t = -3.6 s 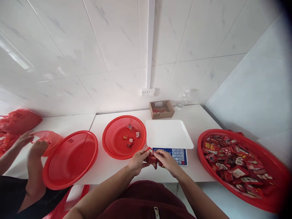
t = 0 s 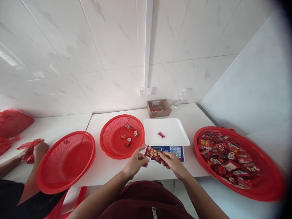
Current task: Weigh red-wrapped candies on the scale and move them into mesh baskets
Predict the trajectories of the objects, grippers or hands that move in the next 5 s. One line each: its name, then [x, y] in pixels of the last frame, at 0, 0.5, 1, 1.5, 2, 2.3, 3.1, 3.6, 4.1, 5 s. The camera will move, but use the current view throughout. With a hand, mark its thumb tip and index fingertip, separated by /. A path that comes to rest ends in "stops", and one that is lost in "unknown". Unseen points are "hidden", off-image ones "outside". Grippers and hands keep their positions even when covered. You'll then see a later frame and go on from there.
dark red packet with gold print: [154, 155] [173, 141] [171, 133] stops
small red and yellow candy: hidden hidden [170, 147] [148, 160] [157, 148] [167, 141] [165, 137] hidden hidden [167, 138]
left hand: [151, 159]/[146, 149] [141, 163]/[138, 158] [141, 162]/[140, 160] [149, 161]/[148, 165] [150, 161]/[148, 162] [146, 162]/[145, 163] [143, 163]/[142, 165] [143, 163]/[142, 165] [144, 164]/[142, 165] [147, 164]/[145, 165]
right hand: [159, 152]/[162, 160] [175, 140]/[176, 144] [166, 140]/[166, 140] [146, 163]/[142, 150] [160, 150]/[157, 150] [170, 142]/[167, 142] [166, 142]/[163, 139] [158, 141]/[158, 134] [158, 142]/[158, 135] [182, 140]/[183, 134]

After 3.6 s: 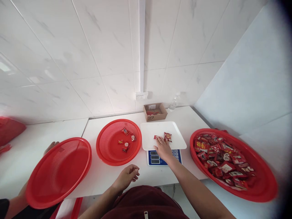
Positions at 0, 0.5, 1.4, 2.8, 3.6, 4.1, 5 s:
red packet with white lettering: hidden hidden hidden hidden [172, 144] [171, 146] [154, 158]
left hand: [140, 169]/[139, 171] [142, 170]/[140, 171] [145, 169]/[143, 170] [151, 166]/[148, 167] [145, 167]/[143, 169] [151, 165]/[148, 163] [152, 155]/[153, 163]
right hand: [155, 145]/[155, 138] [155, 147]/[155, 139] [178, 143]/[179, 137] [209, 162]/[208, 162] [172, 140]/[172, 140] [170, 139]/[168, 143] [156, 153]/[159, 160]

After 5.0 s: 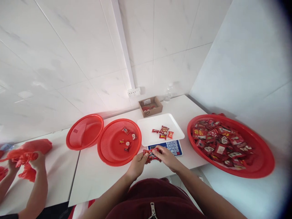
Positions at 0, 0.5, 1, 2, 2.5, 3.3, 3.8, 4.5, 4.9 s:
red mesh basket: [120, 142] [120, 142] [120, 142] [120, 142] [119, 146] [72, 178] stops
red mesh basket with a label: [85, 132] [85, 132] [85, 132] [85, 132] [85, 132] [93, 133] [98, 134] [119, 142] [119, 143]
red packet with white lettering: [151, 155] [154, 147] [156, 135] [154, 131] stops
left hand: [149, 152]/[151, 158] [152, 157]/[151, 156] [145, 163]/[145, 163] [135, 163]/[135, 162] [120, 163]/[118, 158] unknown
right hand: [152, 149]/[157, 155] [158, 144]/[160, 150] [162, 136]/[162, 131] [156, 131]/[158, 126] [177, 144]/[177, 138] [176, 148]/[176, 143] [173, 151]/[172, 147] [166, 142]/[165, 138] [164, 138]/[162, 136]

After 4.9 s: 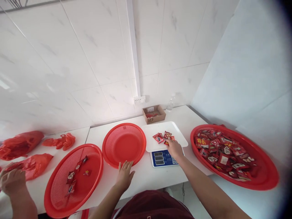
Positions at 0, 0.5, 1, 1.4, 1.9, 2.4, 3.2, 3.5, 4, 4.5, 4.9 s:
dark red packet with gold print: [167, 135] [167, 135] [167, 135] [166, 135] [164, 135] [133, 152] stops
small red and yellow candy: [167, 142] [121, 156] stops
small orange-red candy: [172, 138] [172, 138] [172, 138] [165, 141] [156, 145] [146, 148] [135, 144] stops
red packet with white lettering: [158, 138] [159, 136] [142, 137] [123, 143] stops
left hand: [132, 171]/[133, 163] [129, 172]/[131, 164] [129, 173]/[131, 164] [129, 174]/[131, 164] [131, 176]/[132, 165] [132, 176]/[132, 165] [136, 168]/[137, 163] [149, 165]/[151, 162] [167, 165]/[168, 162] [166, 168]/[167, 166] [161, 165]/[163, 163]
right hand: [168, 145]/[166, 142] [153, 142]/[151, 136] [147, 137]/[145, 132] [161, 138]/[161, 135] [162, 134]/[161, 133] [141, 135]/[140, 137] [195, 142]/[195, 142] [212, 154]/[210, 152] [207, 160]/[205, 153] [207, 161]/[204, 160] [216, 164]/[210, 163]

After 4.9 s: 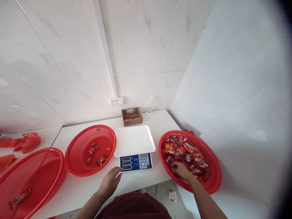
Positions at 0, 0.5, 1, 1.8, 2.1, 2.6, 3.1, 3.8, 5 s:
red mesh basket with a label: [90, 150] [90, 150] [89, 147] [88, 143] stops
small orange-red candy: hidden [155, 151] [128, 146] stops
dark red candy with white emblem: hidden [160, 152] [143, 147] [134, 149] stops
left hand: [121, 174]/[124, 170] [113, 177]/[115, 166] [102, 173]/[101, 160] [107, 183]/[111, 171] [112, 182]/[116, 173] [119, 179]/[121, 170] [120, 176]/[123, 168] [121, 179]/[124, 171] [114, 185]/[117, 174]
right hand: [176, 170]/[171, 169] [157, 148]/[157, 146] [141, 146]/[143, 141] [146, 146]/[146, 142] [171, 163]/[169, 161] [166, 164]/[166, 161] [172, 167]/[171, 162] [174, 163]/[174, 163] [143, 140]/[144, 139]

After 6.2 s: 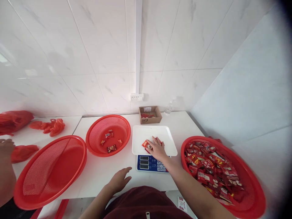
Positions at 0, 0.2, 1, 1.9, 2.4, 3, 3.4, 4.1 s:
red and white candy: hidden hidden hidden hidden [166, 143] [148, 138] stops
left hand: [129, 178]/[132, 168] [129, 178]/[131, 169] [130, 178]/[132, 169] [133, 177]/[135, 169] [134, 178]/[136, 168] [127, 184]/[129, 172] stops
right hand: [146, 147]/[147, 141] [149, 145]/[146, 141] [187, 155]/[183, 155] [202, 173]/[201, 176] [167, 144]/[166, 147] [150, 148]/[148, 140] [154, 146]/[154, 140] [156, 148]/[155, 140]

